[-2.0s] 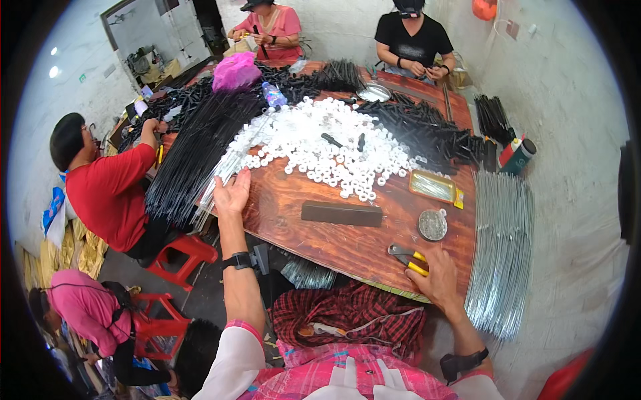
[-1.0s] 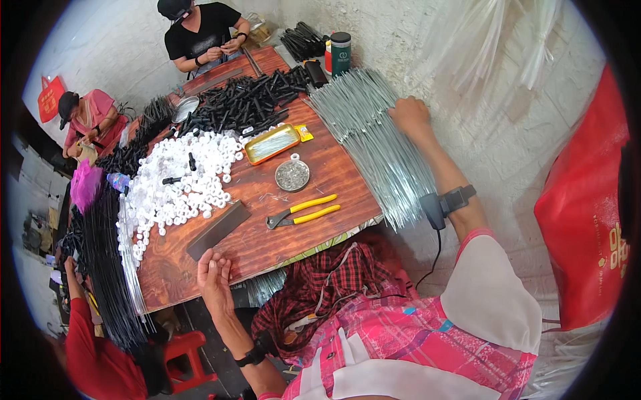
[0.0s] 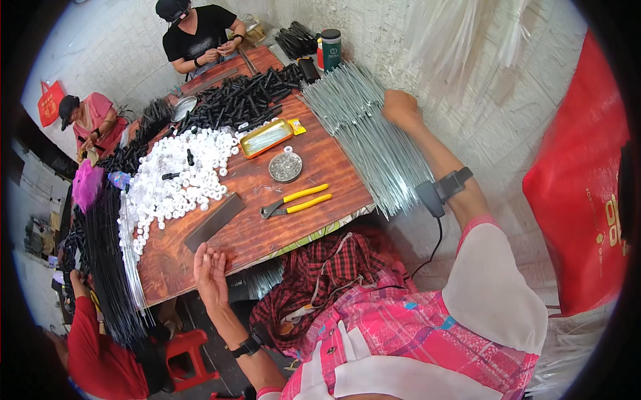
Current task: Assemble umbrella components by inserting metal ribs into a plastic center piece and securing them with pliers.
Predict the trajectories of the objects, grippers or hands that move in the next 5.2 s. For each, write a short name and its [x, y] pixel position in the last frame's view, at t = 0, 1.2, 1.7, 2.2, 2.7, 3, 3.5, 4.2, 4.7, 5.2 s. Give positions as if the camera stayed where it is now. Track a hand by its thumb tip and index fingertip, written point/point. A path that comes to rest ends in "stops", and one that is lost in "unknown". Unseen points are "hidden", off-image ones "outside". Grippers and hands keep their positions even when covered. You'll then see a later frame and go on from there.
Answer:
bunch of thin silver metal ribs: hidden [403, 106] [377, 100] [184, 202] [158, 197] [163, 193] [168, 219] [167, 225] [118, 255] [125, 261]
left hand: [205, 256]/[204, 244] [205, 257]/[205, 245] [204, 258]/[204, 245] [237, 247]/[244, 220] [197, 223]/[194, 208] [207, 230]/[206, 215] [199, 252]/[209, 241] [190, 259]/[203, 249] [162, 279]/[165, 262] [160, 286]/[172, 277]
right hand: [390, 109]/[391, 104] [385, 88]/[384, 95] [368, 67]/[360, 72] [173, 191]/[172, 205] [154, 218]/[156, 226] [168, 220]/[167, 231] [175, 244]/[170, 249] [181, 239]/[188, 235] [198, 170]/[199, 187] [234, 141]/[227, 165]

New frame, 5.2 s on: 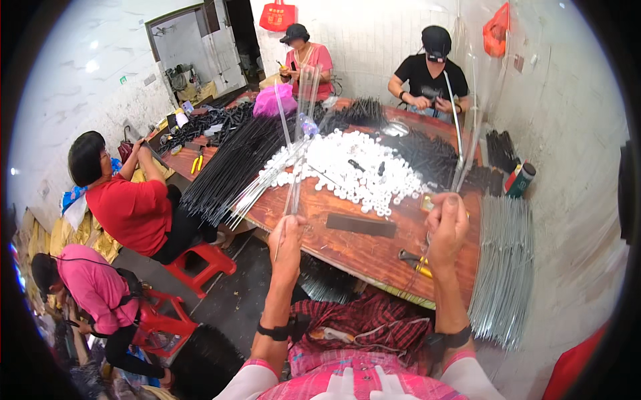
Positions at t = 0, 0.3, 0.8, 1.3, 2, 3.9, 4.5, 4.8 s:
bunch of thin silver metal ribs: [296, 180] [288, 181] [305, 181] [332, 153] [301, 192] [310, 212] [302, 206] [316, 205]
left hand: [291, 219]/[304, 224] [289, 214]/[300, 216] [307, 224]/[324, 223] [340, 200]/[353, 201] [314, 223]/[325, 225] [325, 225]/[333, 227] [319, 211]/[318, 222] [318, 221]/[329, 220]
right hand: [452, 197]/[430, 204] [443, 203]/[423, 210] [413, 214]/[397, 226] [402, 197]/[380, 205] [442, 205]/[419, 211] [370, 242]/[362, 257] [369, 252]/[359, 268] [362, 263]/[357, 280]

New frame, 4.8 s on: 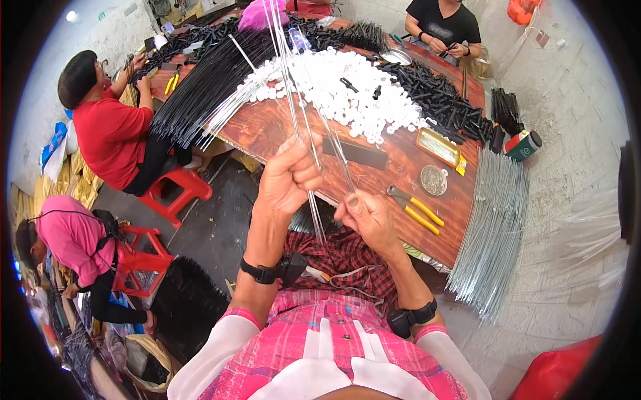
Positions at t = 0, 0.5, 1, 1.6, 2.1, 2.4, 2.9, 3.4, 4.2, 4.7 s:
bunch of thin silver metal ribs: [298, 120] [277, 116] [277, 124] [304, 140] [317, 197] [333, 230] [333, 218] [328, 217] [321, 215] [317, 218]
left hand: [300, 138]/[314, 139] [286, 127]/[308, 120] [284, 138]/[300, 139] [319, 168]/[335, 172] [322, 219]/[336, 214] [331, 252]/[342, 239] [327, 226]/[340, 231] [334, 228]/[339, 230] [328, 225]/[332, 223] [324, 226]/[328, 223]
right hand: [349, 196]/[340, 215] [375, 169]/[370, 175] [417, 153]/[391, 169] [378, 189]/[362, 200] [340, 228]/[336, 225] [339, 253]/[331, 252] [338, 236]/[324, 242] [334, 240]/[338, 242] [361, 232]/[357, 235] [377, 234]/[376, 233]

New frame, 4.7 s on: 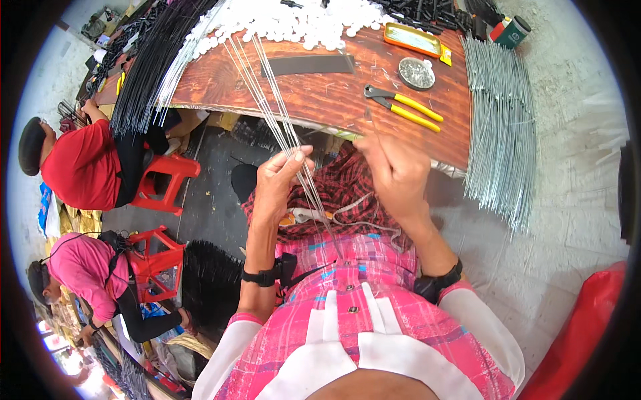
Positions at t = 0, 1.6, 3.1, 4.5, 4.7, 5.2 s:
bunch of thin silver metal ribs: [291, 148] [317, 149] stops
left hand: [301, 154]/[308, 150] [313, 143]/[327, 145] [311, 144]/[313, 147] [308, 146]/[310, 149] [307, 145]/[311, 147] [310, 145]/[314, 146]
right hand: [361, 143]/[360, 143] [321, 159]/[326, 170] [317, 159]/[325, 169] [320, 157]/[324, 168] stops

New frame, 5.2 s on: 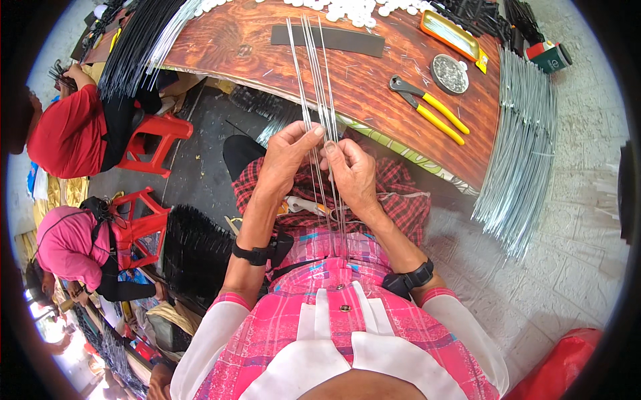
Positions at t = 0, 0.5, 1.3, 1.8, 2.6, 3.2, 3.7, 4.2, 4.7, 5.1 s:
bunch of thin silver metal ribs: [324, 133] [326, 134] [325, 133] [325, 132] [324, 132] [320, 133] [318, 130] [304, 117] [309, 115] [312, 117]
right hand: [329, 146]/[325, 156] [332, 144]/[327, 154] [334, 145]/[328, 156] [334, 146]/[327, 156] [329, 150]/[332, 164] [331, 150]/[332, 163] [331, 146]/[330, 161] [446, 118]/[447, 118] [518, 135]/[521, 144] [523, 136]/[524, 138]

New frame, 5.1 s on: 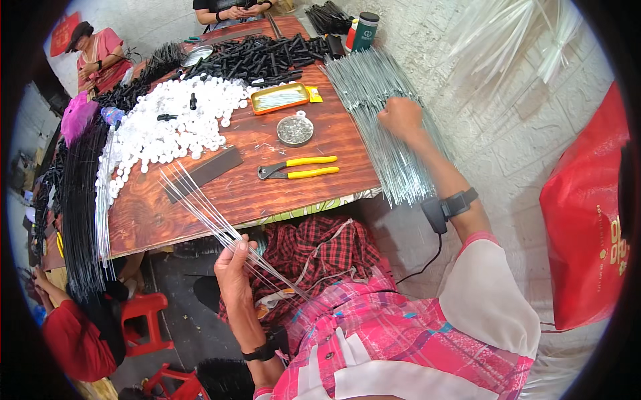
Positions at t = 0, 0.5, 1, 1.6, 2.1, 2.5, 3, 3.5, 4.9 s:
bunch of thin silver metal ribs: [230, 237] [209, 238] [209, 246] [242, 238] [237, 236] [240, 244] [238, 239] [242, 236] [206, 251]
single thin silver metal rib: [393, 118] [348, 105] hidden hidden hidden hidden hidden hidden hidden
left hand: [242, 242]/[243, 236] [221, 242]/[221, 234] [216, 245]/[220, 240] [232, 232]/[247, 225] [233, 236]/[249, 232] [229, 233]/[244, 231] [230, 228]/[242, 226] [237, 228]/[253, 227] [225, 258]/[232, 233]
right hand: [388, 113]/[391, 112] [356, 110]/[350, 119] [237, 252]/[241, 254] [250, 250]/[256, 245] [245, 257]/[234, 260] [240, 252]/[228, 251] [243, 235]/[241, 245] [241, 243]/[239, 254] [225, 266]/[230, 283]

